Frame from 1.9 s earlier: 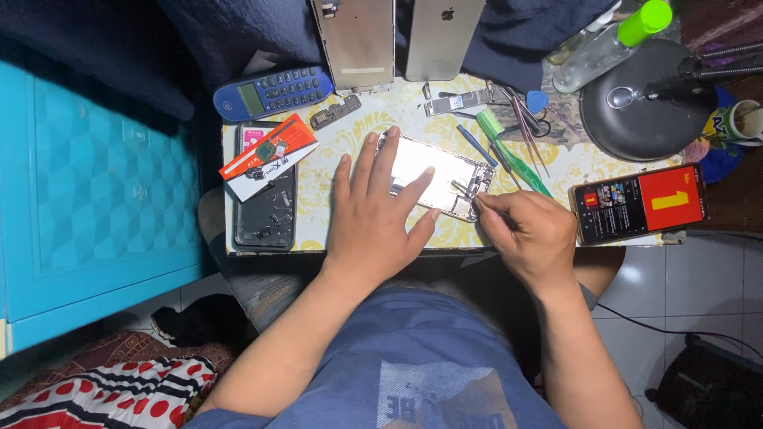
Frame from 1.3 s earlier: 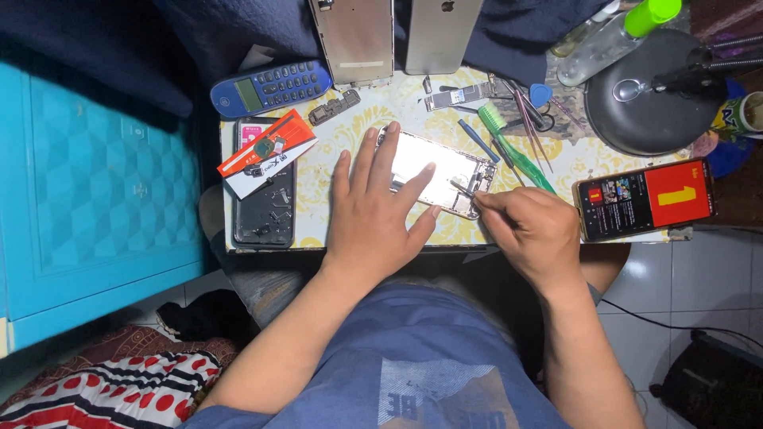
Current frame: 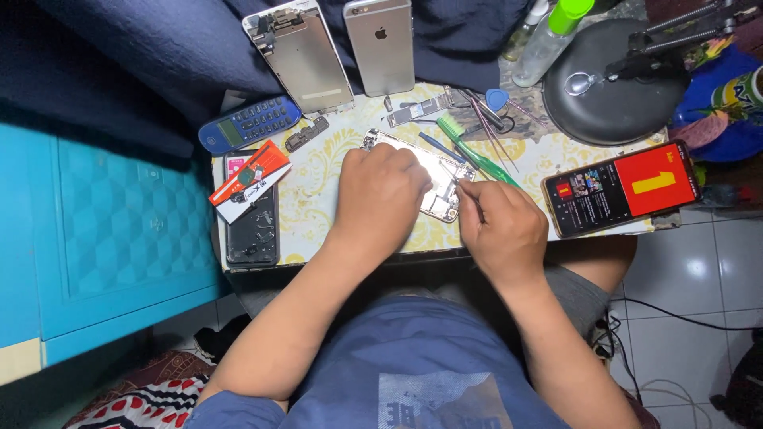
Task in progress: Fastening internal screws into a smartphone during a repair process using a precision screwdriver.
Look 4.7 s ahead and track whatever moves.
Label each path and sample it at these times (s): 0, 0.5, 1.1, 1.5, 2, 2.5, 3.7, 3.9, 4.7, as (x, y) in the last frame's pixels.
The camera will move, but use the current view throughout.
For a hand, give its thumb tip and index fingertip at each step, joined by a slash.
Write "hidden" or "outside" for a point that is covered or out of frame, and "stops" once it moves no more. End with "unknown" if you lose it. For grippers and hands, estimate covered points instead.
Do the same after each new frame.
thin metal precision screwdriver: (471, 197) (469, 195) (463, 205) (460, 200) (464, 205) (463, 205) (441, 202) stops
left hand: (427, 182)/(419, 184) (421, 179)/(410, 183) (329, 185)/(337, 197) (321, 175)/(307, 190) (339, 169)/(322, 195) (450, 146)/(436, 135) (388, 208)/(386, 178) stops
right hand: (466, 190)/(466, 190) (463, 189)/(466, 190) (456, 195)/(459, 198) (456, 196)/(458, 198) (455, 195)/(458, 196) (453, 199)/(459, 199) (445, 207)/(441, 203) stops

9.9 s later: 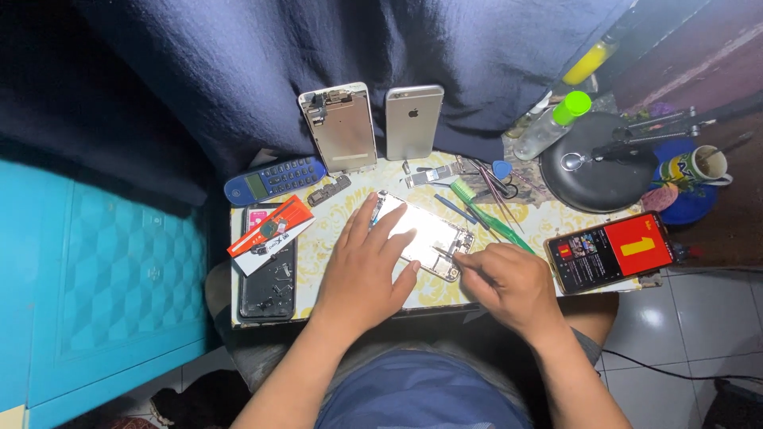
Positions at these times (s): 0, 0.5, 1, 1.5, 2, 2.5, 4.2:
opened silver smartphone chassis: (421, 236) (421, 236) (421, 237) (421, 236) (422, 237) (422, 239) (403, 235)

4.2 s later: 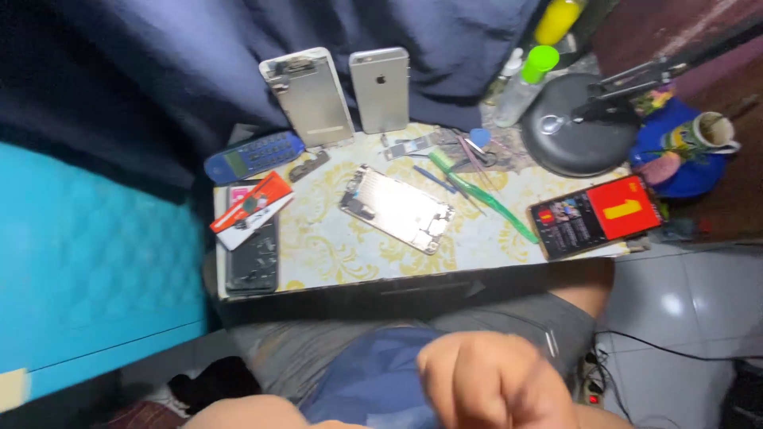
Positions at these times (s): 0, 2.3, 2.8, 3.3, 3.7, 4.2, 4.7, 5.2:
opened silver smartphone chassis: (396, 210) (396, 210) (396, 210) (396, 210) (396, 210) (381, 223) stops
thin metal precision screwdriver: hidden (456, 220) (454, 218) (449, 213) (445, 227) (440, 230) (422, 221) (418, 218)

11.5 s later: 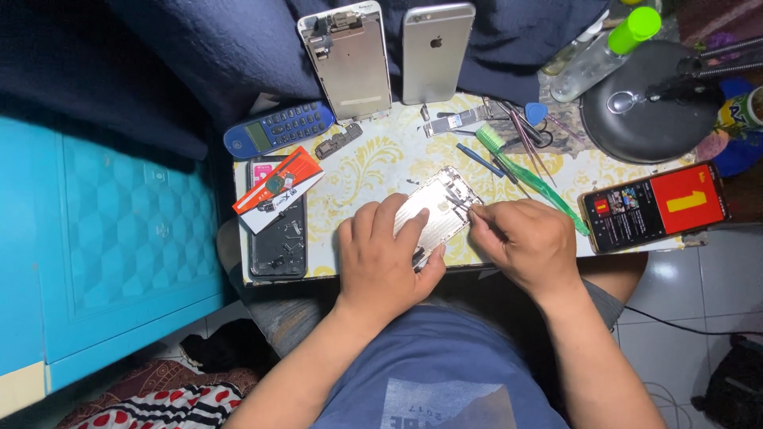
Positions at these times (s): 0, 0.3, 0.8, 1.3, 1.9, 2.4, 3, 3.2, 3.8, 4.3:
opened silver smartphone chassis: (428, 219) (429, 219) (430, 218) (430, 216) (432, 217) (426, 222) (425, 226) (425, 226) (434, 224) (448, 226)
thin metal precision screwdriver: (475, 212) (473, 218) (471, 216) (473, 215) (479, 213) (486, 215) (494, 217) (497, 217) (497, 214) (480, 216)
left hand: (441, 245)/(423, 215) (441, 246)/(426, 216) (440, 246)/(434, 212) (442, 246)/(435, 214) (445, 247)/(437, 214) (442, 233)/(432, 203) (400, 170)/(403, 170) (384, 168)/(393, 163) (443, 259)/(450, 223) (469, 266)/(454, 214)
right hand: (471, 215)/(482, 219) (472, 216)/(479, 219) (471, 217)/(481, 222) (471, 216)/(484, 225) (476, 215)/(488, 224) (482, 211)/(490, 216) (490, 215)/(489, 217) (491, 213)/(491, 214) (490, 213)/(487, 207) (485, 217)/(479, 212)

